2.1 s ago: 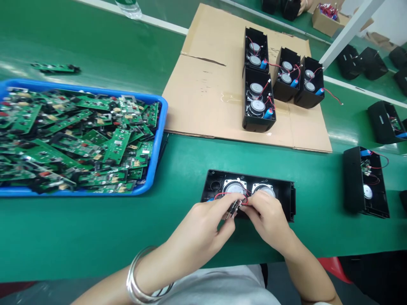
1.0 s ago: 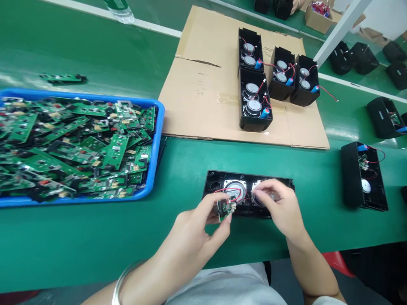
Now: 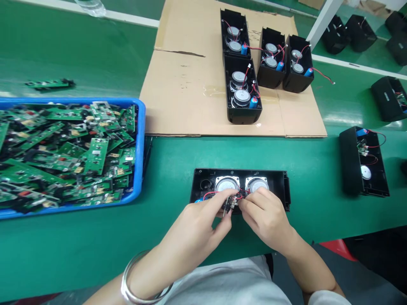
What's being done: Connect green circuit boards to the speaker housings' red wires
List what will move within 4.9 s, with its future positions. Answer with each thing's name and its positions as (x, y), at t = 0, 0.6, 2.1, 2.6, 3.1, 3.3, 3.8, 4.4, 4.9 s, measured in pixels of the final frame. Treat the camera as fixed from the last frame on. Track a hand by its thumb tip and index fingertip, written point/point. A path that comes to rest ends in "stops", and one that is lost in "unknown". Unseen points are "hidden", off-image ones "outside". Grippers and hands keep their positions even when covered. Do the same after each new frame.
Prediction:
black speaker housing: (242, 190) (242, 190) outside outside (406, 161) stops
black speaker housing: hidden hidden (166, 31) (166, 31) (161, 24) (159, 27) (204, 109) (222, 206) (234, 192)
green circuit board: (50, 84) (50, 84) (50, 84) (50, 84) (50, 84) (50, 84) (50, 84) (50, 84) (44, 55)
right hand: (242, 204)/(237, 210) (242, 201)/(241, 202) (388, 149)/outside unknown

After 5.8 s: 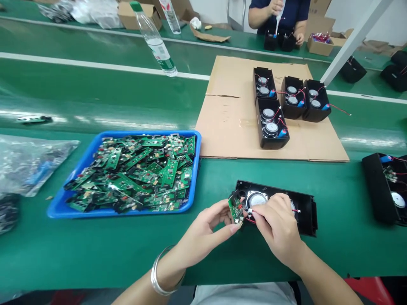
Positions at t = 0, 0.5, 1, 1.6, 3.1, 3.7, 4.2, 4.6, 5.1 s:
green circuit board: (236, 208) (238, 218) (241, 219) (243, 248) (265, 215) (268, 212) (262, 204) (263, 215) (259, 220)
left hand: (243, 224)/(245, 209) (243, 233)/(248, 214) (246, 237)/(241, 245) (246, 260)/(253, 246) (266, 215)/(274, 205) (270, 214)/(275, 203) (267, 205)/(263, 195) (265, 215)/(269, 205) (262, 216)/(266, 208)
right hand: (257, 210)/(251, 215) (255, 217)/(245, 212) (256, 224)/(244, 216) (289, 212)/(281, 213) (276, 209)/(272, 217) (282, 206)/(280, 209) (289, 212)/(287, 216) (268, 208)/(272, 215) (275, 213)/(270, 205)

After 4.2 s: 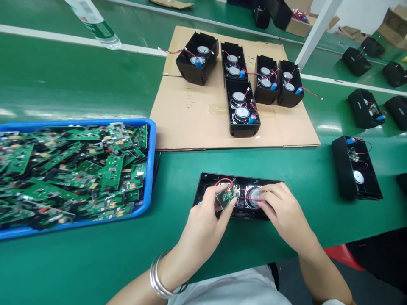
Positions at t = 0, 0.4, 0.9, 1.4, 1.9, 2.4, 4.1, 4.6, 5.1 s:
black speaker housing: (240, 197) (240, 197) (240, 197) (240, 197) (240, 197) (240, 197) hidden (388, 154) (388, 154)
black speaker housing: (198, 58) (198, 58) (198, 58) (198, 58) (198, 58) (198, 58) (198, 58) (197, 55) (233, 137)
green circuit board: (226, 197) (227, 208) (222, 214) (223, 201) (224, 203) (227, 207) hidden hidden hidden
left hand: (231, 197)/(229, 187) (229, 208)/(232, 198) (225, 210)/(229, 201) (224, 207)/(225, 196) (224, 206)/(233, 195) (225, 210)/(240, 204) (179, 63)/(182, 70) (195, 55)/(198, 63) (178, 150)/(182, 148)
right hand: (259, 201)/(257, 205) (237, 199)/(241, 206) (242, 205)/(238, 197) (243, 193)/(242, 188) (239, 200)/(238, 205) (236, 204)/(234, 197) unknown

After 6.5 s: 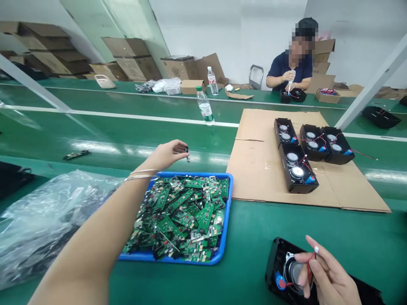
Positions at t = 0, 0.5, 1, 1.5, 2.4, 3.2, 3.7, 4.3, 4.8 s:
green circuit board: (182, 152) (262, 270) (279, 292) outside outside outside (296, 291) (300, 285) (302, 280)
left hand: (192, 156)/(190, 152) (265, 286)/(255, 264) (286, 286)/(281, 265) (291, 286)/(289, 281) (290, 303)/(292, 275) outside/(298, 286) (307, 300)/(301, 273) (308, 294)/(307, 271) (312, 290)/(316, 269)
right hand: (308, 259)/(303, 247) (296, 278)/(288, 287) (301, 298)/(288, 300) (301, 304)/(288, 301) outside/(286, 302) outside (321, 300)/outside (320, 299)/outside (320, 295)/outside

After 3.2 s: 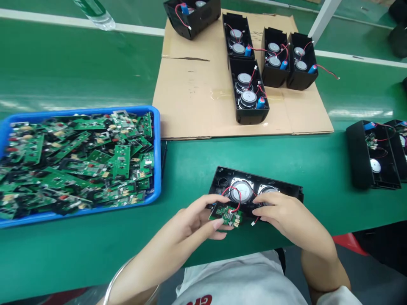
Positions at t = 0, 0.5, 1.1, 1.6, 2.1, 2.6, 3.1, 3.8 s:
green circuit board: (229, 216) (234, 205) (235, 201) (235, 197) (237, 198) (234, 214) (228, 203) (241, 205)
left hand: (222, 216)/(229, 202) (233, 210)/(236, 192) (235, 205)/(243, 189) (239, 202)/(250, 186) (237, 204)/(249, 188) (232, 216)/(249, 211) (223, 211)/(228, 196) (239, 208)/(248, 199)
right hand: (260, 211)/(252, 219) (249, 207)/(246, 216) (248, 206)/(246, 213) (249, 204)/(248, 215) (249, 204)/(245, 211) (248, 202)/(241, 203) (259, 195)/(251, 194) (254, 202)/(249, 208)

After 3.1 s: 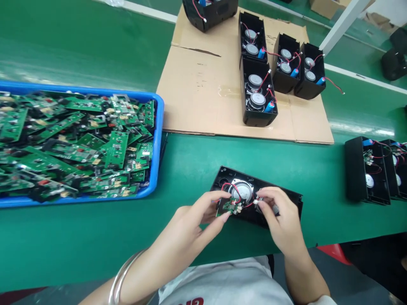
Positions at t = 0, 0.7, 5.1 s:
black speaker housing: (252, 37) (252, 37) (245, 84)
black speaker housing: (311, 71) (311, 71) (319, 100)
green circuit board: (230, 206) (244, 209) hidden
left hand: (225, 214)/(231, 199) (241, 212)/(252, 204) (237, 91)/(234, 90)
right hand: (261, 201)/(254, 198) (256, 207)/(249, 212) (309, 104)/(325, 98)

